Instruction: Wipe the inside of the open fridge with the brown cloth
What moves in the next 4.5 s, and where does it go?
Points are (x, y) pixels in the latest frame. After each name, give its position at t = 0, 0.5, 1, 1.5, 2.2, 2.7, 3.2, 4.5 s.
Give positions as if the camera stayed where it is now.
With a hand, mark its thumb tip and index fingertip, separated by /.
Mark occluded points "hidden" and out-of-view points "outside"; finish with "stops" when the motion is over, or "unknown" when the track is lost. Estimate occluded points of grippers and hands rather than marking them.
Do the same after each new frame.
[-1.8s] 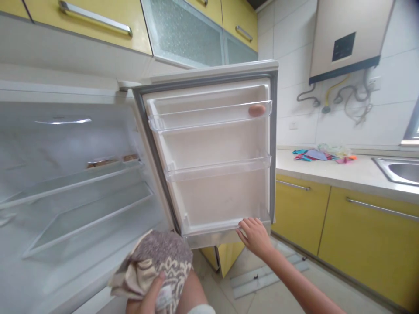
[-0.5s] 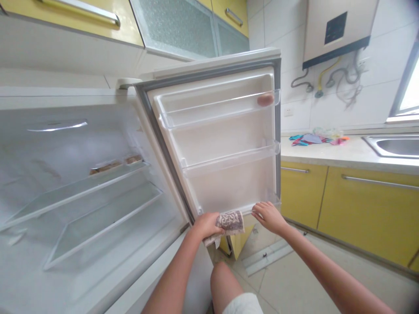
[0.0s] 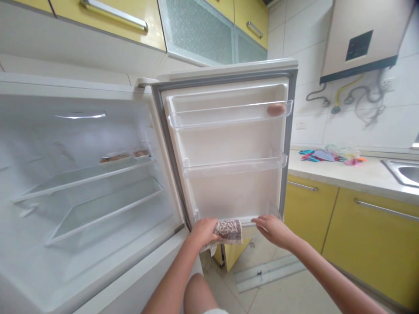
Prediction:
brown patterned cloth: (225, 232) (257, 230) (262, 229) (238, 233) (223, 234) (250, 230) (270, 227) (213, 219)
left hand: (221, 242)/(217, 230) (257, 239)/(247, 227) (265, 240)/(254, 226) (237, 241)/(231, 229) (220, 237)/(217, 231) (249, 237)/(244, 226) (275, 237)/(269, 219) (204, 217)/(210, 210)
right hand: (260, 224)/(252, 223) (278, 227)/(269, 210) (280, 233)/(267, 217) (279, 233)/(267, 222) (278, 234)/(266, 223) (282, 223)/(276, 207) (284, 218)/(277, 206) (274, 222)/(269, 217)

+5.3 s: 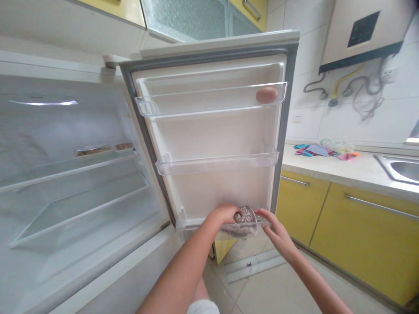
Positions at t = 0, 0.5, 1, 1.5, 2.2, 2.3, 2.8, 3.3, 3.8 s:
brown patterned cloth: (243, 222) (243, 223) (203, 226) (246, 225) (210, 227) (203, 227) (226, 226) (247, 225) (200, 229)
left hand: (238, 223)/(241, 218) (237, 223)/(240, 220) (197, 223)/(201, 221) (240, 224)/(241, 221) (203, 229)/(209, 220) (197, 229)/(203, 220) (219, 229)/(224, 221) (242, 230)/(247, 224) (198, 228)/(199, 223)
right hand: (262, 224)/(257, 212) (255, 232)/(253, 218) (256, 231)/(253, 219) (258, 233)/(258, 214) (257, 235)/(257, 216) (256, 234)/(256, 216) (258, 233)/(256, 214) stops

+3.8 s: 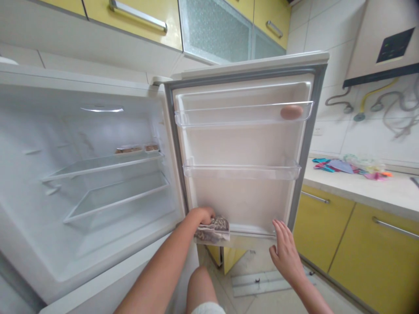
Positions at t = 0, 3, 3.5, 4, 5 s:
brown patterned cloth: (215, 230) (254, 251) (271, 250) (287, 248) (276, 236)
left hand: (212, 229)/(213, 225) (195, 239)/(199, 226) (191, 250)/(200, 226) (193, 250)/(199, 226) (188, 247)/(198, 227)
right hand: (276, 244)/(274, 223) (269, 250)/(254, 239) unknown

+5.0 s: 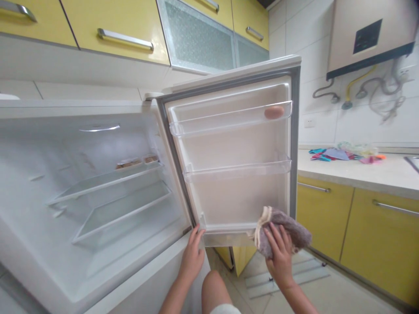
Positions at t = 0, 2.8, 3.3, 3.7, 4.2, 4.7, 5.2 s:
brown patterned cloth: (280, 230) (216, 255) (287, 249) (249, 223) (209, 197) (231, 194) (237, 191)
left hand: (197, 252)/(205, 231) (209, 242)/(207, 230) (204, 245)/(204, 233) (200, 248)/(202, 235) (198, 249)/(201, 234) (192, 256)/(198, 236) (196, 255)/(202, 234)
right hand: (271, 250)/(264, 231) (188, 259)/(189, 244) (291, 244)/(288, 238) unknown

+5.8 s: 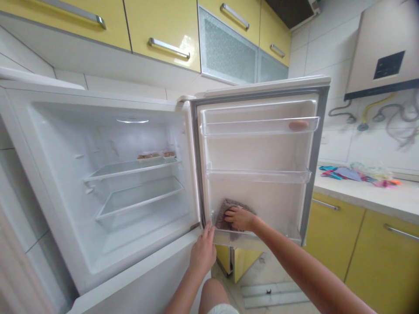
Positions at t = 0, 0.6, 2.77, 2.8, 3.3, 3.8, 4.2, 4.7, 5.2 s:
brown patterned cloth: (230, 217) (249, 194) (230, 220) (228, 220) (225, 196) (224, 198) (221, 182) (254, 185) (313, 183)
left hand: (210, 245)/(214, 226) (208, 246)/(213, 227) (212, 244)/(214, 226) (212, 244)/(214, 226) (211, 246)/(213, 226) (190, 203)/(191, 191) (203, 187)/(212, 169) stops
right hand: (229, 223)/(232, 224) (254, 200)/(246, 194) (225, 211)/(225, 212) (225, 211)/(225, 212) (228, 196)/(225, 196) (236, 194)/(224, 189) (219, 180)/(217, 181) (253, 182)/(256, 183) (286, 180)/(301, 178)

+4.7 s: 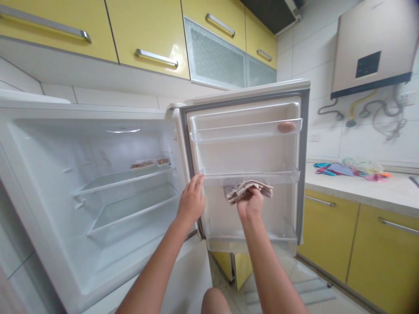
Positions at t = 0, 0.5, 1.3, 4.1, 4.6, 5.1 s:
brown patterned cloth: (247, 189) (305, 185) (220, 178) (290, 181) (239, 177) (217, 183)
left hand: (198, 195)/(206, 176) (198, 195)/(204, 175) (197, 192)/(201, 169) (198, 196)/(205, 175) (197, 190)/(201, 171) (196, 175)/(195, 165)
right hand: (247, 187)/(249, 187) (278, 183)/(293, 180) (212, 190)/(207, 182) (284, 183)/(298, 173) (224, 187)/(218, 175) (200, 185)/(196, 177)

